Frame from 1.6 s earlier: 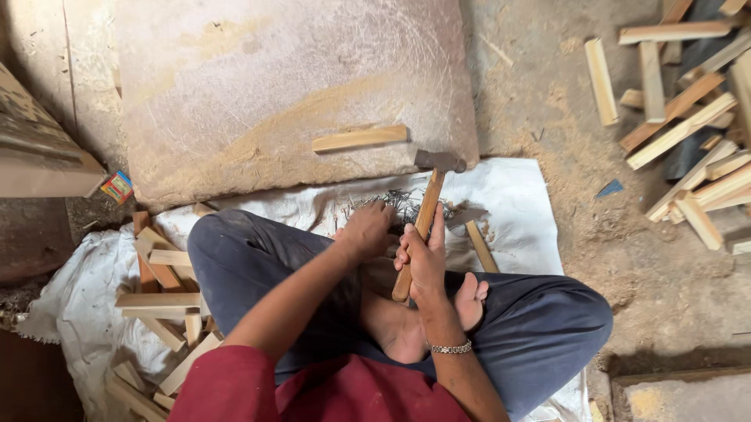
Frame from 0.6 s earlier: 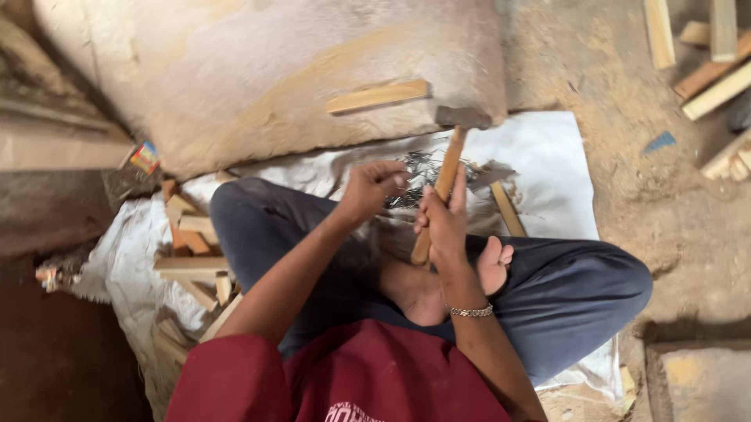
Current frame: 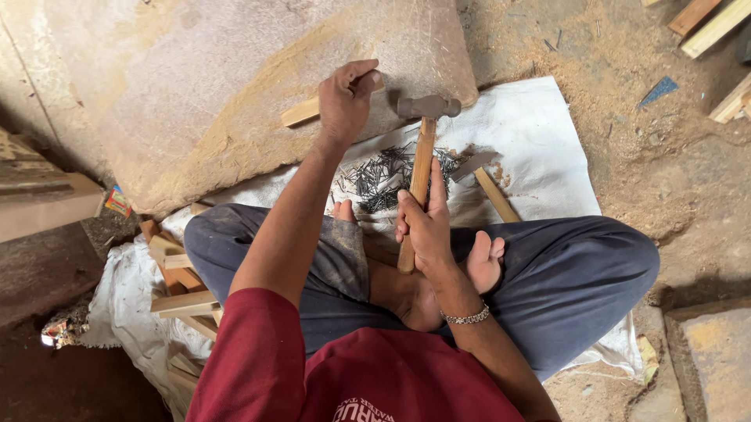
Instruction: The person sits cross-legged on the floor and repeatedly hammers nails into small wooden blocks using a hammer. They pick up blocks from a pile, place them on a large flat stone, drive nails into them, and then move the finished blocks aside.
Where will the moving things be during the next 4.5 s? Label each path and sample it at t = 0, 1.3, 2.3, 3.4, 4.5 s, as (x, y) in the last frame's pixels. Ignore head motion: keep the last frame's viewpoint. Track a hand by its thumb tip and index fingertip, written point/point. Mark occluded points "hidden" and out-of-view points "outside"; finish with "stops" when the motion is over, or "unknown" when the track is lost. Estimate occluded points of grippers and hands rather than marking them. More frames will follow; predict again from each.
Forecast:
ball-peen hammer with wooden handle: (422, 162) (412, 100) (428, 159) stops
tan wooden block: (329, 102) (331, 103) (332, 97) (348, 86) (345, 87)
left hand: (375, 76)/(374, 64) (388, 80)/(358, 34) (376, 86)/(379, 41) (350, 109)/(342, 88) (379, 160)/(378, 150)
right hand: (401, 195)/(433, 159) (405, 160)/(429, 111) (408, 187)/(445, 151) stops

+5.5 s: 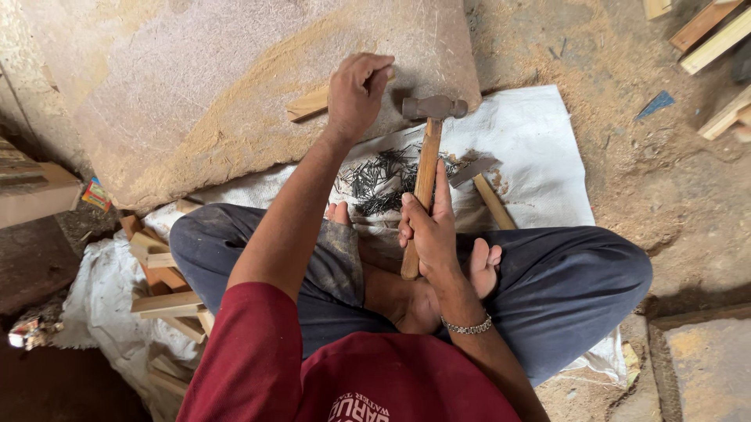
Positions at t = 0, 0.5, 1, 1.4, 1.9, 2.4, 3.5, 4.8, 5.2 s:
ball-peen hammer with wooden handle: (427, 164) (427, 90) (452, 95) (443, 129) (418, 171) (416, 186) (460, 156) (431, 172) (431, 168)
pale wooden block: hidden hidden hidden hidden hidden hidden (190, 376) (326, 91) (323, 90)
left hand: (388, 67)/(390, 61) (395, 70)/(375, 27) (378, 73)/(362, 20) (373, 78)/(363, 24) (318, 94)/(324, 64) outside (208, 363)/(186, 378) (342, 94)/(342, 72) (398, 197)/(397, 186)
right hand: (406, 198)/(439, 161) (410, 150)/(437, 99) (419, 157)/(454, 125) (421, 169)/(455, 127) (398, 196)/(428, 161) (398, 193)/(427, 158) (451, 165)/(478, 135) (411, 195)/(446, 159) (410, 191)/(445, 155)

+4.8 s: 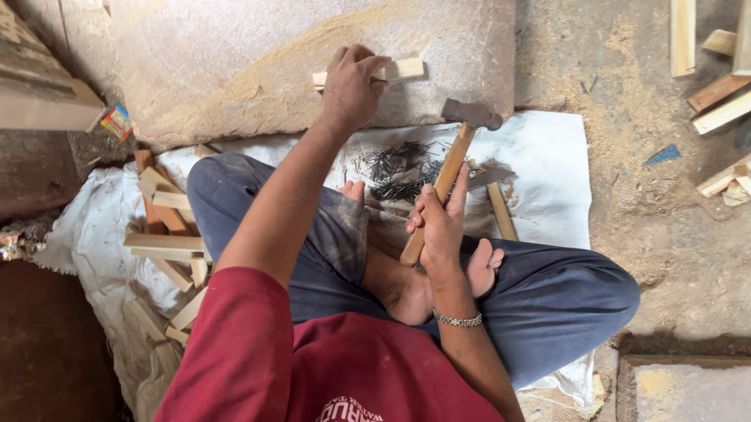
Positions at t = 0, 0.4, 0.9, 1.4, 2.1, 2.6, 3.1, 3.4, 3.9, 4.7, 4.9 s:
ball-peen hammer with wooden handle: (449, 171) (449, 169) (447, 169) (448, 165) (448, 167) (452, 142) (449, 88) (482, 87) (446, 155) (444, 164) (442, 167)
left hand: (380, 83)/(384, 62) (408, 193)/(410, 183) (413, 182)/(409, 180) (394, 151)/(393, 151) (408, 63)/(416, 53) (417, 68)/(419, 43) (420, 70)/(406, 19) (404, 73)/(396, 18) (409, 75)/(407, 33) (331, 63)/(311, 67) (367, 84)/(357, 66)
right hand: (427, 188)/(465, 164) (426, 185)/(464, 160) (427, 183)/(464, 159) (423, 188)/(458, 163) (422, 191)/(459, 167) (428, 182)/(467, 145) (426, 139)/(460, 93) (438, 138)/(478, 110) (419, 181)/(458, 151) (420, 183)/(456, 157) (421, 185)/(456, 158)

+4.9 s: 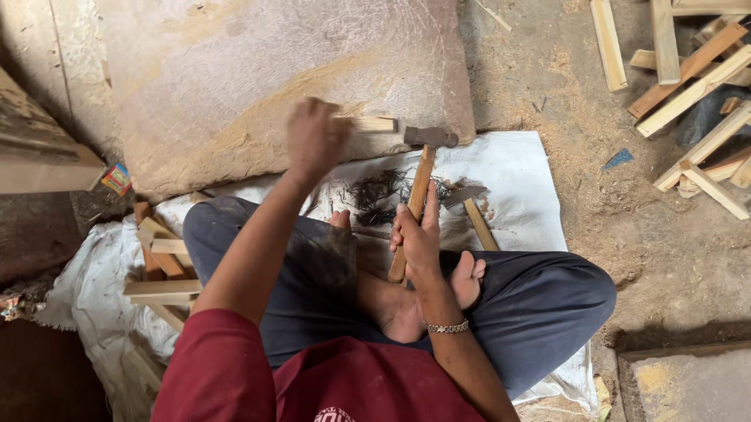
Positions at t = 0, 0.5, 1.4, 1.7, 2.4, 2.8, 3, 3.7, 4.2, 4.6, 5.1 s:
ball-peen hammer with wooden handle: (419, 190) (419, 190) (417, 201) (406, 237) (420, 189) (422, 189) (422, 186) (417, 188) stops
pale wooden block: (350, 124) (352, 114) (378, 135) (371, 149) (355, 118) stops
left hand: (344, 124)/(334, 110) (383, 160)/(378, 147) (417, 156)/(421, 144) (437, 171)/(448, 155) (381, 113)/(392, 103) (389, 222)/(393, 211) (389, 215)/(390, 211) (385, 189)/(382, 192) (373, 154)/(377, 152) (390, 100)/(391, 91) (391, 103)/(396, 96)

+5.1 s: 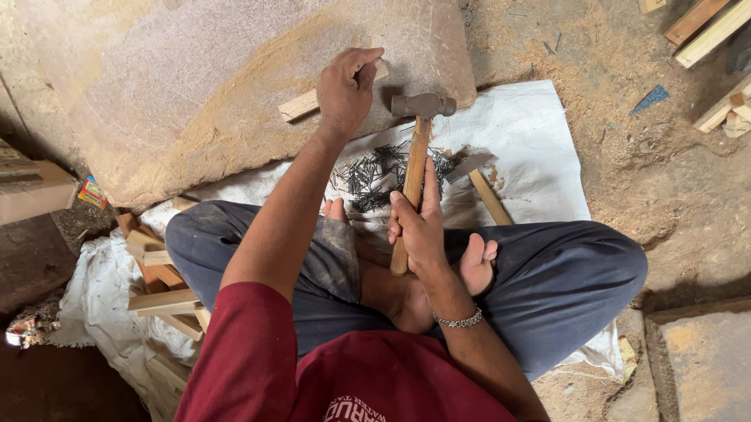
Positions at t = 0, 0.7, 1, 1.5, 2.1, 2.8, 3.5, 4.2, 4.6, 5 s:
ball-peen hammer with wooden handle: (415, 164) (406, 99) (432, 67) (418, 131) (408, 169) (411, 164) (441, 141) (438, 138) (433, 107) (434, 122)
pale wooden block: (331, 93) (333, 94) (338, 92) (341, 90) (330, 55) outside stops
light brown wooden block: hidden hidden hidden hidden hidden hidden hidden (236, 347) (239, 338) (243, 271)
left hand: (374, 63)/(379, 53) (393, 63)/(363, 17) (376, 67)/(350, 18) (367, 73)/(352, 21) (309, 94)/(307, 59) (428, 123)/(429, 87) (202, 341)/(176, 353) (238, 378)/(222, 376) (233, 381)/(220, 370) (205, 326)/(187, 308)
right hand: (394, 196)/(427, 158) (394, 150)/(418, 95) (405, 144)/(439, 101) (404, 165)/(437, 117) (389, 193)/(421, 157) (393, 187)/(424, 151) (429, 158)/(456, 126) (423, 159)/(431, 155) (453, 148)/(450, 143) (478, 167)/(482, 166)

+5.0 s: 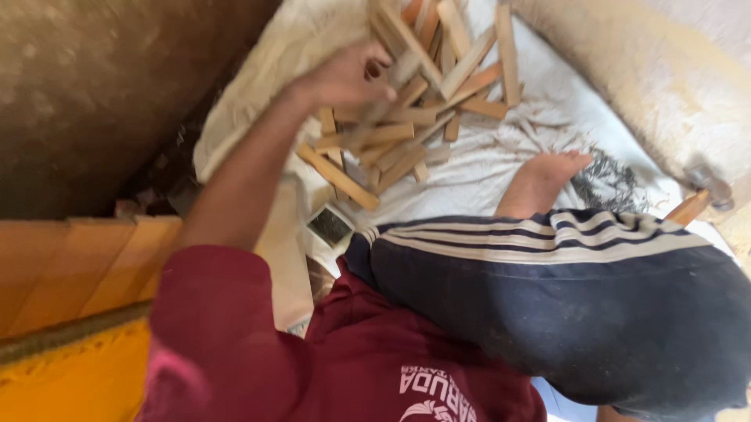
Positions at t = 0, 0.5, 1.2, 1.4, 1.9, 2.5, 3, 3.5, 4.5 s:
ball-peen hammer with wooden handle: (688, 209) (667, 221) (694, 198) outside outside (702, 199) (697, 192) (707, 188) (689, 196)
light brown wooden block: (380, 103) (476, 44) stops
bunch of wooden blocks: hidden hidden hidden hidden hidden hidden (360, 146) (443, 23) (445, 48)
yellowish wooden block: (338, 177) (338, 177) (338, 177) (338, 177) (338, 177) (338, 177) (338, 177) (338, 177) (399, 195)
left hand: (386, 96)/(385, 67) (518, 173)/(530, 148) (630, 253)/(648, 246) (636, 242)/(647, 240) (593, 219)/(605, 207) (611, 221)/(623, 191) (368, 72)/(362, 44) (418, 68)/(366, 21) (390, 203)/(374, 158)
right hand: (667, 261)/(665, 263) (642, 198)/(638, 211) (679, 194)/(686, 179) (748, 215)/outside outside (675, 201)/(678, 191) (659, 204)/(670, 190) (656, 196)/(659, 197) (640, 210)/(665, 207)

